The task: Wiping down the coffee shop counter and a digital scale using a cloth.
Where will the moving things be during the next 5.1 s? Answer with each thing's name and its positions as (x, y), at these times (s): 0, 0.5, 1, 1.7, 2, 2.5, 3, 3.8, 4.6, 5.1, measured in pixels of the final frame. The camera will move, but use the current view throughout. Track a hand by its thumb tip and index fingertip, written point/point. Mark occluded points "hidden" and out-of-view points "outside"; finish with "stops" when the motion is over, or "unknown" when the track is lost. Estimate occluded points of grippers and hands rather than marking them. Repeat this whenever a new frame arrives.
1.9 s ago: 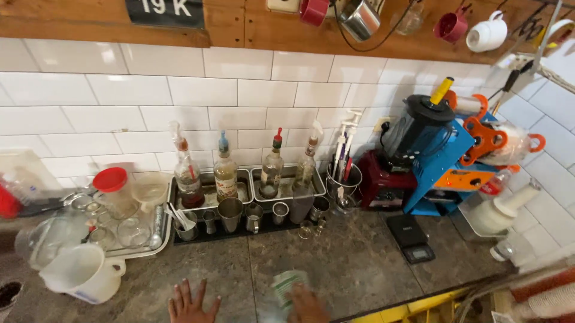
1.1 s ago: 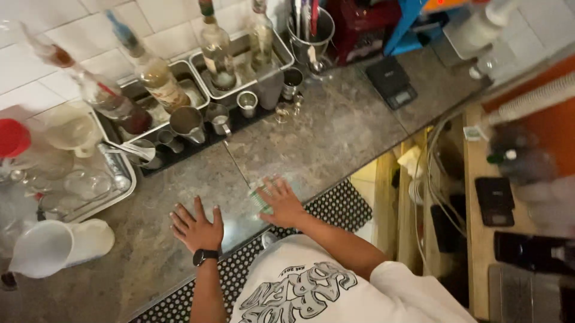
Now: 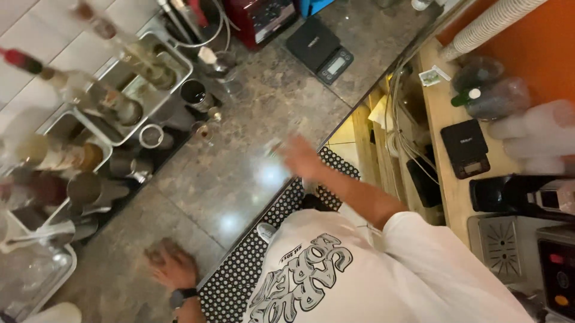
green and white checked cloth: (274, 148) (338, 39) (316, 27) (312, 29) (297, 38) (303, 48) (379, 14) (374, 14) outside (376, 12)
black digital scale: (319, 50) (319, 50) (319, 50) (319, 50) (319, 50) (319, 50) (318, 38) (294, 57) (288, 63) (288, 56)
left hand: (174, 250)/(162, 239) (284, 148)/(273, 134) (285, 138)/(274, 127) (286, 135)/(276, 124) (286, 136)/(276, 125) (288, 131)/(271, 128) (330, 53)/(311, 18) (306, 66)/(287, 22) (298, 71)/(280, 27) (300, 64)/(281, 22)
right hand: (284, 161)/(271, 146) (340, 46)/(338, 32) (322, 33)/(315, 20) (316, 31)/(313, 20) (303, 46)/(295, 37) (304, 53)/(300, 43) (370, 27)/(375, 9) (363, 29)/(372, 6) (355, 13)/outside (369, 26)/(373, 6)

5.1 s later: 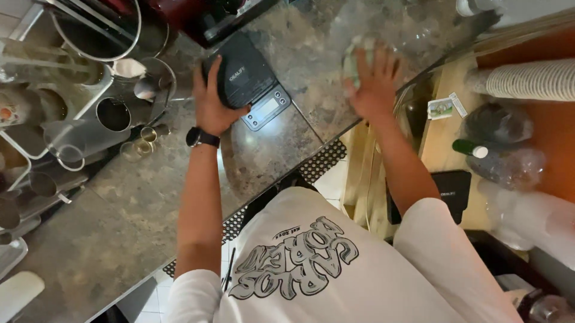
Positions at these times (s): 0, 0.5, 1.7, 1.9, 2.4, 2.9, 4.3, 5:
green and white checked cloth: (359, 58) (347, 91) (277, 140) (284, 134) (370, 72) (272, 156) (144, 234) (157, 240)
black digital scale: (246, 80) (248, 96) stops
left hand: (247, 109)/(219, 60) (236, 155)/(211, 137) (230, 150)/(208, 134) (230, 151)/(207, 135) (229, 154)/(207, 138) (216, 170)/(198, 152) (172, 242)/(160, 230) (160, 264)/(148, 249)
right hand: (345, 77)/(360, 46) (346, 111)/(349, 80) (275, 158)/(275, 133) (274, 152)/(272, 131) (356, 88)/(372, 63) (266, 173)/(278, 147) (225, 209)/(231, 190) (226, 211)/(231, 192)

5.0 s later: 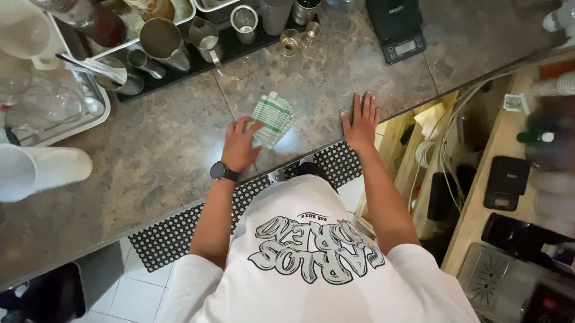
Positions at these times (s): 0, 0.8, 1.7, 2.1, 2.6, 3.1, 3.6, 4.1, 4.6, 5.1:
green and white checked cloth: (273, 119) (279, 129) (279, 158) (289, 155) (291, 125) (290, 126) (266, 132) (262, 125) (332, 103) (343, 102)
left hand: (260, 149)/(262, 125) (267, 136)/(270, 133) (255, 162)/(254, 160) (275, 157)/(273, 146) (282, 147)/(279, 124) (292, 154)/(290, 134) (250, 143)/(242, 126) (236, 136)/(223, 120) (238, 131)/(217, 113) (242, 125)/(221, 108)
right hand: (341, 114)/(357, 94) (279, 146)/(276, 130) (301, 140)/(307, 131) (305, 130)/(318, 124) (315, 122)/(327, 116) (307, 126)/(318, 125) (269, 134)/(269, 115) (259, 141)/(257, 117) (325, 85)/(343, 65) (361, 111)/(368, 87)

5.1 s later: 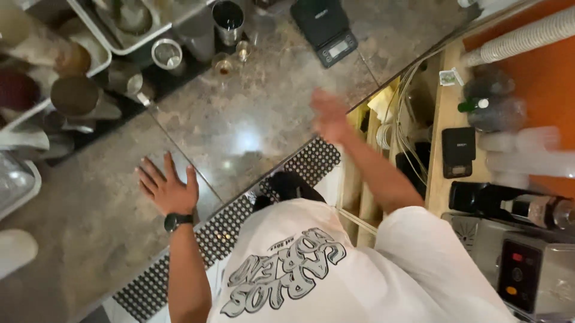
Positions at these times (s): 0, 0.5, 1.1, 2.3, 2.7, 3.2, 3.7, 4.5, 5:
green and white checked cloth: (293, 119) (303, 117) (418, 21) (415, 29) (426, 32) (416, 46) (391, 49) (404, 30) (411, 19)
left hand: (194, 167)/(169, 154) (195, 158)/(167, 150) (317, 100)/(302, 82) (366, 43)/(362, 34) (387, 31)/(389, 28) (390, 28)/(391, 27) (390, 26)/(393, 25) (391, 35)/(396, 30) (349, 57)/(335, 14)
right hand: (312, 125)/(313, 101) (298, 130)/(303, 105) (405, 22)/(423, 8) (391, 44)/(406, 22) (412, 46)/(430, 24) (397, 62)/(405, 38) (372, 69)/(384, 42) (368, 66)/(376, 43) (384, 32)/(404, 15)

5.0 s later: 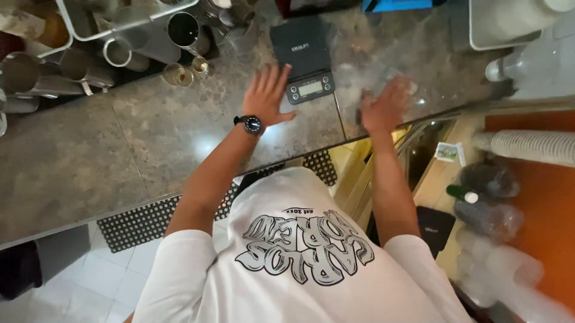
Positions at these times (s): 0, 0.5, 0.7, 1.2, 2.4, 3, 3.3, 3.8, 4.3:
green and white checked cloth: (400, 88) (428, 65) (416, 65) (419, 69) hidden hidden hidden hidden hidden
left hand: (299, 112)/(289, 65) (303, 102)/(269, 53) (304, 101)/(268, 52) (301, 102)/(268, 56) (291, 116)/(269, 72) (171, 178)/(171, 156) (107, 173)/(86, 150) (107, 171)/(84, 148) (107, 176)/(82, 150)
right hand: (365, 92)/(395, 80) (415, 75)/(441, 57) (396, 71)/(420, 54) (401, 70)/(421, 57) (363, 111)/(386, 90) (235, 184)/(250, 160) (266, 145)/(298, 133) (224, 176)/(242, 150) (133, 174)/(142, 164)

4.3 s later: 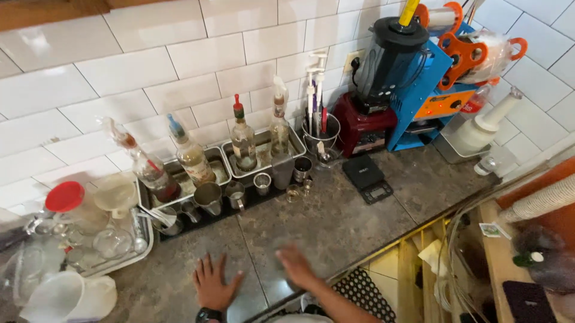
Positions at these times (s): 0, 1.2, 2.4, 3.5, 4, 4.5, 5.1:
green and white checked cloth: hidden hidden hidden hidden hidden (232, 263) (196, 290)
left hand: (243, 272)/(223, 254) (287, 294)/(280, 269) (240, 267)/(238, 245) (242, 291)/(242, 267) (292, 281)/(290, 262) (257, 257)/(253, 242) (216, 283)/(200, 276)
right hand: (279, 255)/(276, 252) (330, 237)/(338, 222) (329, 240)/(339, 220) (331, 238)/(340, 221) (332, 239)/(341, 221) (333, 243)/(342, 224) (333, 243)/(341, 226)

